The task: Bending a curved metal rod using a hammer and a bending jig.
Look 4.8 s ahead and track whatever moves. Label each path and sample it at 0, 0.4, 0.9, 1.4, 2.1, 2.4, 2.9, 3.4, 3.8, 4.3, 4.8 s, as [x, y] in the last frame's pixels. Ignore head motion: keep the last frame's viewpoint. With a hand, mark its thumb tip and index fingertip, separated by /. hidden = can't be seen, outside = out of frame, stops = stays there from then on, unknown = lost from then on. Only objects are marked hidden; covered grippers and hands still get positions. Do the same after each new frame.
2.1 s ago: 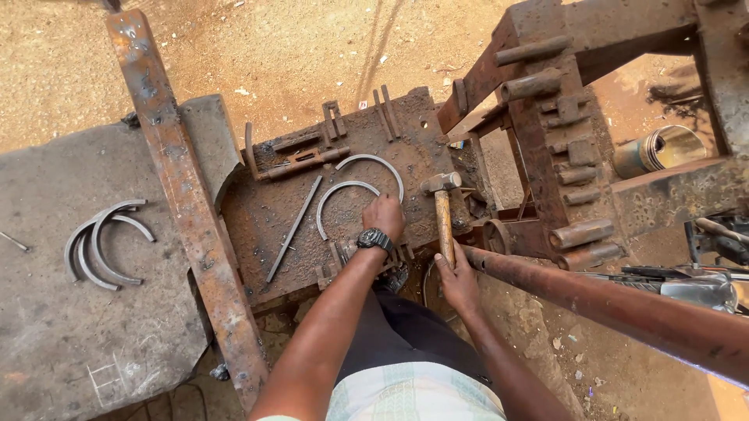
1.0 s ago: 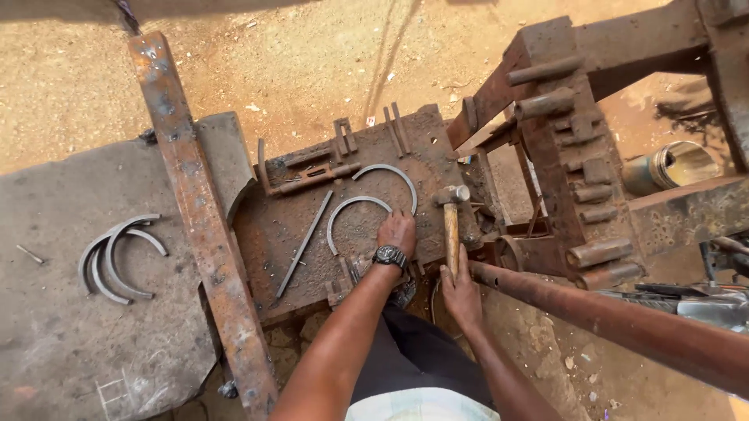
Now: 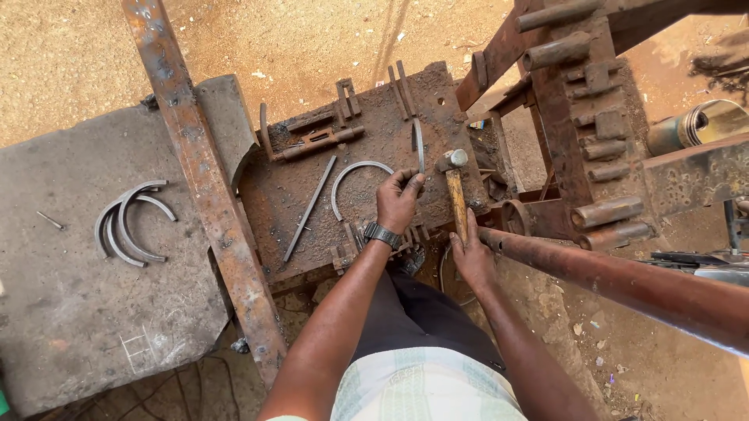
wooden-handled hammer: [455, 188] [457, 190] [437, 181] [443, 164] [443, 164] [443, 164] [443, 164] [443, 164] [441, 170] [454, 187] [468, 246]
curved gray metal rod: [419, 143] [418, 140] [371, 149] [354, 156] [350, 153] [349, 151] [349, 154] [350, 153] [356, 159] [442, 104] [540, 104]
left hand: [421, 176]/[419, 173] [419, 176]/[419, 172] [345, 198]/[352, 194] [332, 205]/[330, 201] [330, 202]/[325, 195] [329, 202]/[324, 193] [320, 210]/[326, 195] [325, 199]/[324, 193] [333, 200]/[324, 198] [394, 135]/[384, 134] [488, 87]/[480, 82]
right hand: [453, 237]/[474, 208] [455, 237]/[476, 210] [428, 213]/[451, 186] [393, 174]/[395, 166] [394, 175]/[397, 164] [390, 175]/[394, 164] [391, 178]/[393, 166] [392, 177]/[395, 167] [430, 197]/[449, 172] [445, 206]/[451, 202] [439, 279]/[469, 264]

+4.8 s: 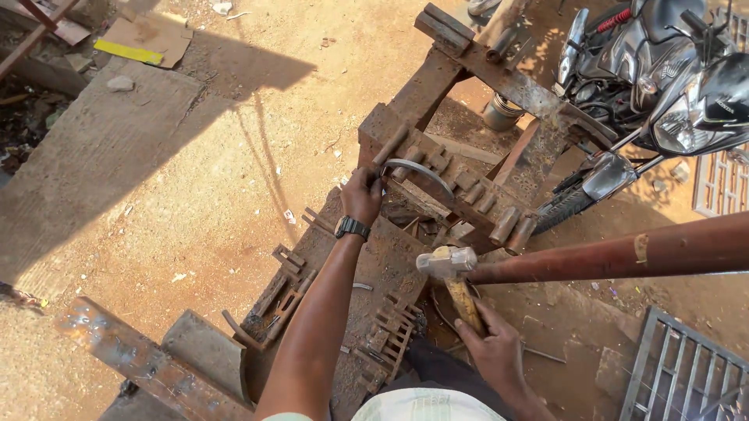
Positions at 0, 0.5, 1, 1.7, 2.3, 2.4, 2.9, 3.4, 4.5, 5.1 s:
wooden-handled hammer: [458, 288] [610, 294] [432, 272] [379, 267] stops
curved gray metal rod: [419, 168] [418, 182] [372, 169] [324, 285] [320, 293] [320, 291] [320, 291] [320, 295] [322, 290] [324, 289]
left hand: [381, 179]/[373, 179] [381, 176]/[374, 177] [352, 214]/[348, 219] [333, 337]/[328, 335] [331, 340]/[327, 340] [331, 339]/[326, 339] [327, 336]/[324, 339] [327, 344]/[327, 343] [329, 335]/[323, 335] [326, 330]/[320, 335]
right hand: [458, 324]/[466, 298] [525, 272]/[538, 257] [436, 301]/[444, 279] [370, 280]/[369, 269] [356, 283]/[356, 275] [357, 283]/[357, 274] stops

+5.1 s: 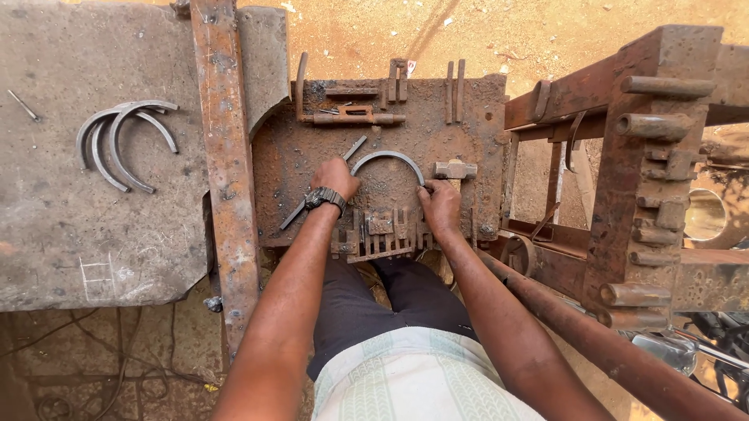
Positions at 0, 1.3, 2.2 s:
wooden-handled hammer: [453, 195] [456, 206] outside
curved gray metal rod: [389, 153] [507, 113] [580, 159]
left hand: [353, 181]/[344, 179] [470, 146]/[467, 148] [566, 128]/[556, 118]
right hand: [419, 188]/[426, 183] [441, 250]/[472, 238] outside

